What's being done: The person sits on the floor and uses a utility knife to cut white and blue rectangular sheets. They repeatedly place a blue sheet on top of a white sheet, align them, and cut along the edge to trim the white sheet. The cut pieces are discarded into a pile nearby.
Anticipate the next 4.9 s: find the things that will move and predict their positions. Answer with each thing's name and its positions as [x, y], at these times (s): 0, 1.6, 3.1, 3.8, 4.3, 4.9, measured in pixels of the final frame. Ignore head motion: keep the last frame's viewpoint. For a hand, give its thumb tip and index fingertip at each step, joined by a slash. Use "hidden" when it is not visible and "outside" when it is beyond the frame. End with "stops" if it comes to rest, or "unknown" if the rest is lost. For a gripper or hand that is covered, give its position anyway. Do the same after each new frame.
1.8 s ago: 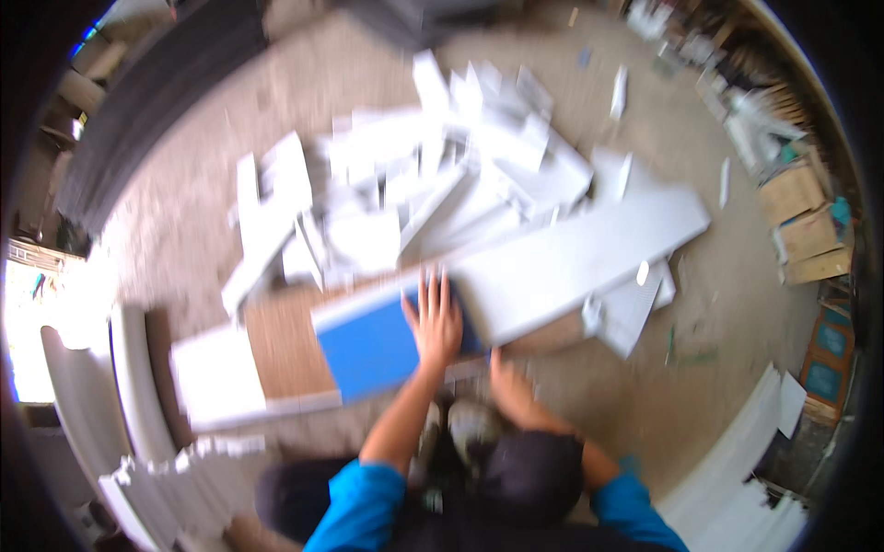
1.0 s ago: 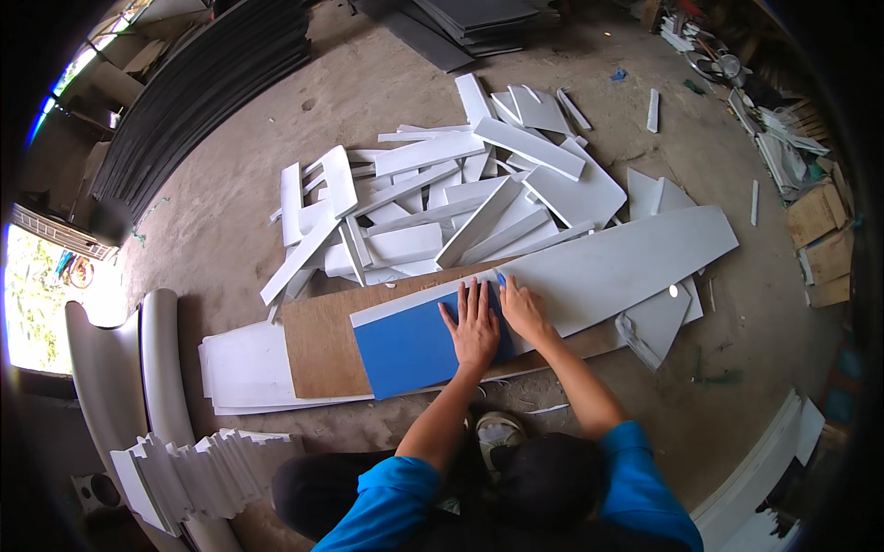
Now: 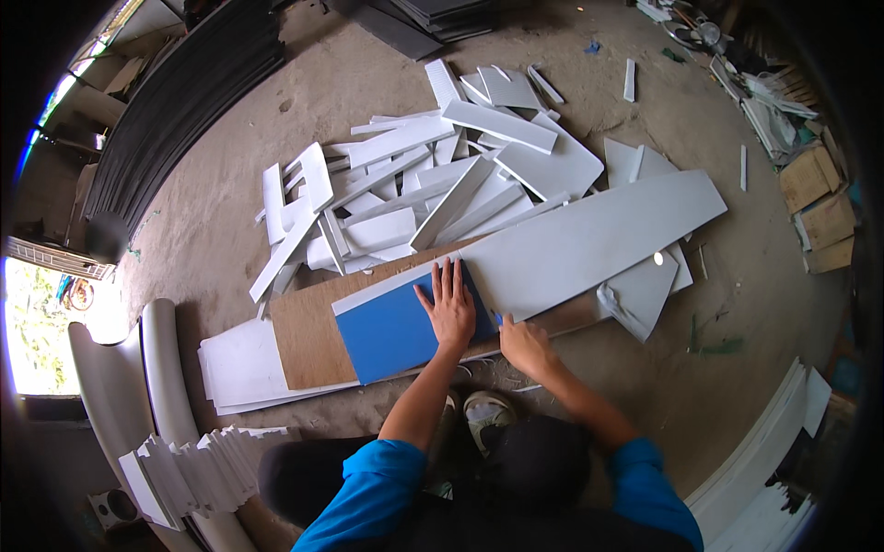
blue utility knife: [499, 320] hidden [503, 327] [519, 300] [487, 264] hidden
left hand: [465, 287]/[457, 259] [468, 284]/[460, 255] [466, 286]/[459, 259] [465, 287]/[442, 252] [465, 276]/[444, 240] [465, 272]/[449, 239]
right hand: [505, 325]/[510, 319] [511, 354]/[515, 345] [509, 341]/[510, 336] [516, 305]/[524, 303] [485, 272]/[496, 274] [472, 254]/[476, 247]

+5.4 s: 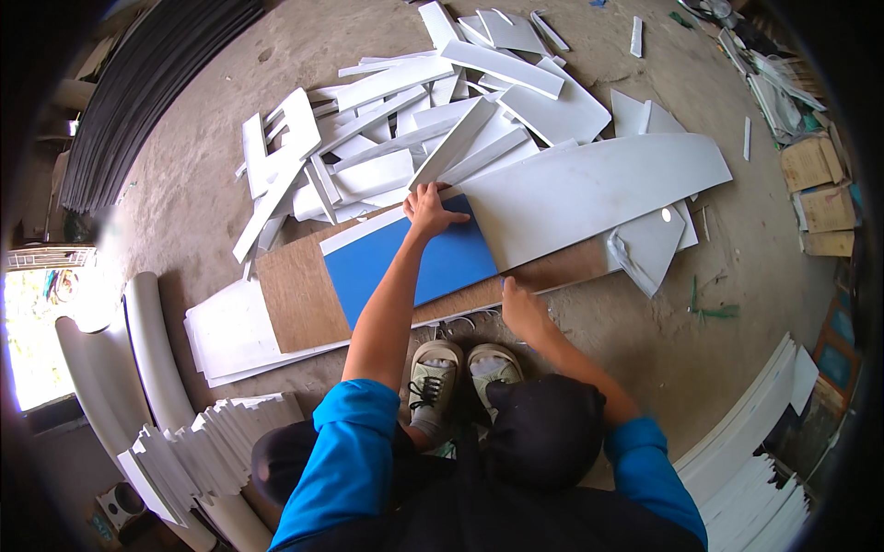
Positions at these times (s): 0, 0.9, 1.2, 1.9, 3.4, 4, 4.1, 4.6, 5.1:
blue rectangular sheet: [414, 262] [392, 258] [370, 254] [378, 228] [344, 234] stops
blue utility knife: hidden [591, 197] [571, 166] [540, 219] [465, 240] [462, 241] [462, 243] [462, 242] [459, 234]
long white foam sheet: [594, 190] [608, 200] [602, 155] [508, 107] [545, 123] stops
left hand: [467, 221]/[444, 186] [454, 255]/[454, 203] [450, 278]/[464, 237] [466, 250]/[471, 220] [432, 227]/[424, 191] [430, 224]/[421, 186] stops
right hand: [504, 293]/[511, 289] [589, 189]/[585, 189] [570, 158]/[571, 150] [526, 230]/[535, 205] [468, 259]/[483, 260] [463, 263]/[480, 261] [463, 262]/[478, 262] [463, 262]/[480, 264] [459, 251]/[476, 256]

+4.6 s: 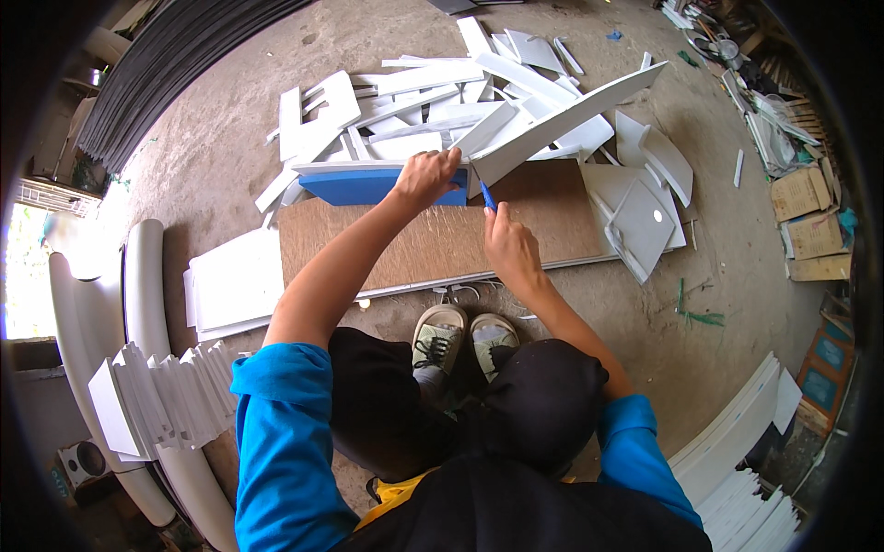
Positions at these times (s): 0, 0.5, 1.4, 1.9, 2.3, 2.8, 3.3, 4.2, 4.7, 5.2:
blue rectangular sheet: [378, 188] [377, 187] [377, 188] [380, 191] [379, 194] [377, 192] [381, 193] [397, 175] [410, 240] [408, 236]
blue utility knife: [488, 197] [485, 191] [481, 194] [479, 193] [477, 210] [478, 214] [475, 209] [548, 128] [560, 234] [539, 202]
long white foam sheet: [566, 121] [564, 119] [564, 130] [570, 133] [579, 139] [579, 166] [581, 180] [587, 110] [560, 144] [560, 144]
white rectangular foam piece: hidden hidden [376, 170] [376, 173] [375, 179] [374, 176] [377, 177] [412, 100] [386, 201] [399, 195]
left hand: [457, 187]/[454, 153] [454, 189]/[451, 152] [451, 188]/[449, 162] [453, 189]/[451, 163] [453, 196]/[452, 163] [455, 190]/[455, 162] [457, 192]/[459, 162] [420, 129]/[390, 90] [470, 215]/[474, 184] [398, 206]/[376, 184]
right hand: [487, 213]/[499, 219] [484, 204]/[496, 213] [478, 203]/[488, 217] [475, 202]/[484, 216] [474, 221]/[483, 229] [474, 224]/[483, 233] [472, 216]/[482, 200] [538, 128]/[550, 140] [552, 229]/[562, 246] [537, 212]/[552, 216]

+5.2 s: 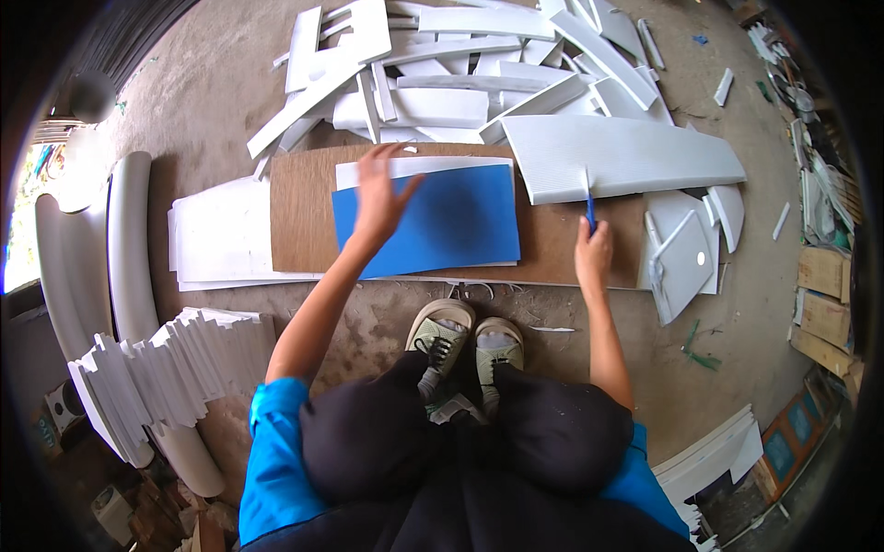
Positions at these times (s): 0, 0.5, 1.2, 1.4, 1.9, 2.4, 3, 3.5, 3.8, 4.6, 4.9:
blue rectangular sheet: [428, 218] [434, 220] [437, 222] [437, 199] [437, 200] [428, 215] [410, 192] [400, 193] stops
blue utility knife: [591, 213] [563, 182] [591, 226] stops
white rectangular foam piece: [425, 164] [427, 162] [428, 158] [430, 147] [433, 171] [426, 146] [444, 137] [453, 180] stops
left hand: [422, 178]/[398, 145] [365, 223]/[338, 199] [355, 209]/[334, 194] [347, 201]/[323, 177] [355, 212]/[326, 189] [321, 208]/[323, 180] [350, 191]/[361, 190] [364, 180]/[337, 164] [419, 287]/[357, 235] [412, 272]/[362, 231] [413, 273]/[363, 231]
right hand: [583, 219]/[596, 224] [555, 171]/[579, 165] [523, 208]/[543, 193] [537, 196]/[553, 189] [524, 207]/[550, 187] [515, 201]/[529, 195] [533, 193]/[529, 183] [464, 232]/[466, 202] [458, 236]/[463, 200] [458, 243]/[458, 198] [460, 270]/[447, 215]

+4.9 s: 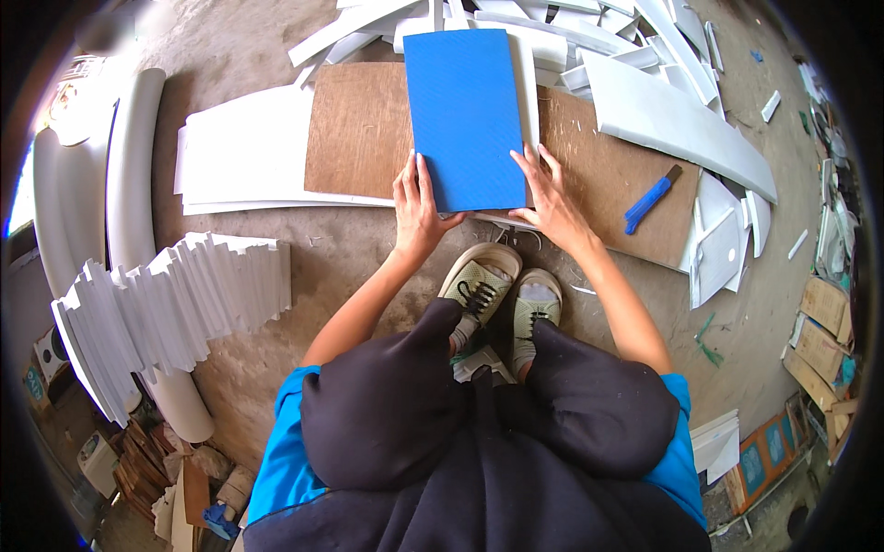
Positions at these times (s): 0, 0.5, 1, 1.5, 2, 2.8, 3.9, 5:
blue utility knife: [649, 200] [649, 200] [649, 200] [649, 200] [649, 200] [649, 200] [572, 178] [539, 172]
white rectangular foam piece: [526, 117] [529, 113] [529, 116] [523, 96] [513, 68] [527, 99] [538, 117] [538, 117]
left hand: [462, 210]/[419, 157] [462, 205]/[420, 151] [471, 212]/[422, 154] [439, 117]/[388, 93] [444, 87]/[409, 57] [475, 62]/[459, 42] [562, 147]/[563, 152] [536, 158]/[527, 168]
right hand: [515, 215]/[517, 154] [511, 206]/[521, 160] [531, 161]/[548, 120] [526, 133]/[539, 101] [501, 144]/[516, 107] [508, 163]/[520, 126] [583, 192]/[590, 164] [545, 179]/[538, 194]

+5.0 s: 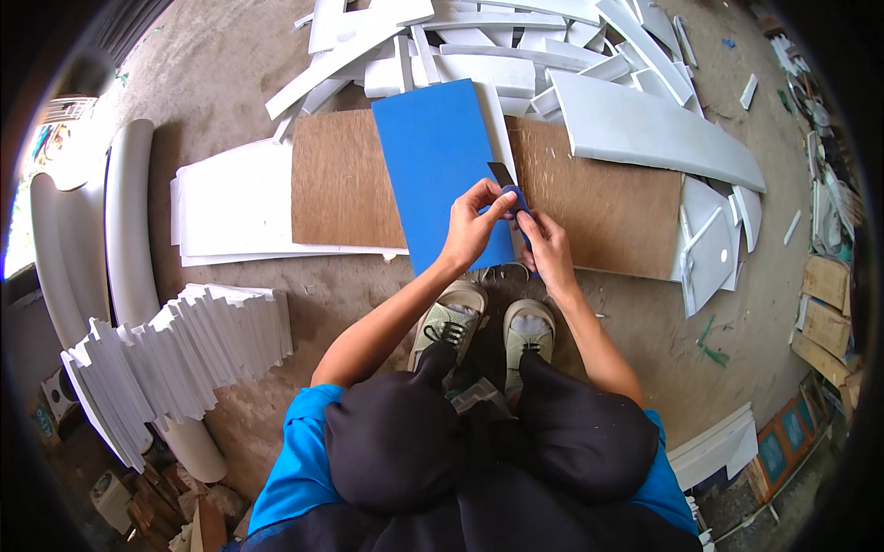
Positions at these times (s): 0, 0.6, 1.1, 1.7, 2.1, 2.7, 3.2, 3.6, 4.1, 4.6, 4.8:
blue utility knife: [517, 207] [516, 208] [532, 163] [481, 93] [499, 157] [517, 244] [518, 227] [524, 263] [511, 108] [472, 81] [475, 81]
left hand: [511, 195]/[504, 205] [509, 184]/[507, 193] [483, 178]/[473, 140] [471, 213]/[466, 131] [477, 218]/[463, 130] [491, 260]/[492, 195] [490, 250]/[491, 183] [490, 251]/[494, 183] [473, 204]/[464, 121] [473, 215]/[463, 122] [478, 212]/[463, 121]
right hand: [522, 214]/[518, 229] [515, 219]/[505, 214] [524, 172]/[524, 171] [487, 106]/[498, 104] [504, 169]/[513, 165] [521, 260]/[531, 259] [522, 241]/[532, 244] [527, 275]/[536, 274] [518, 125]/[526, 116] [482, 94]/[486, 87] [483, 99]/[488, 93]

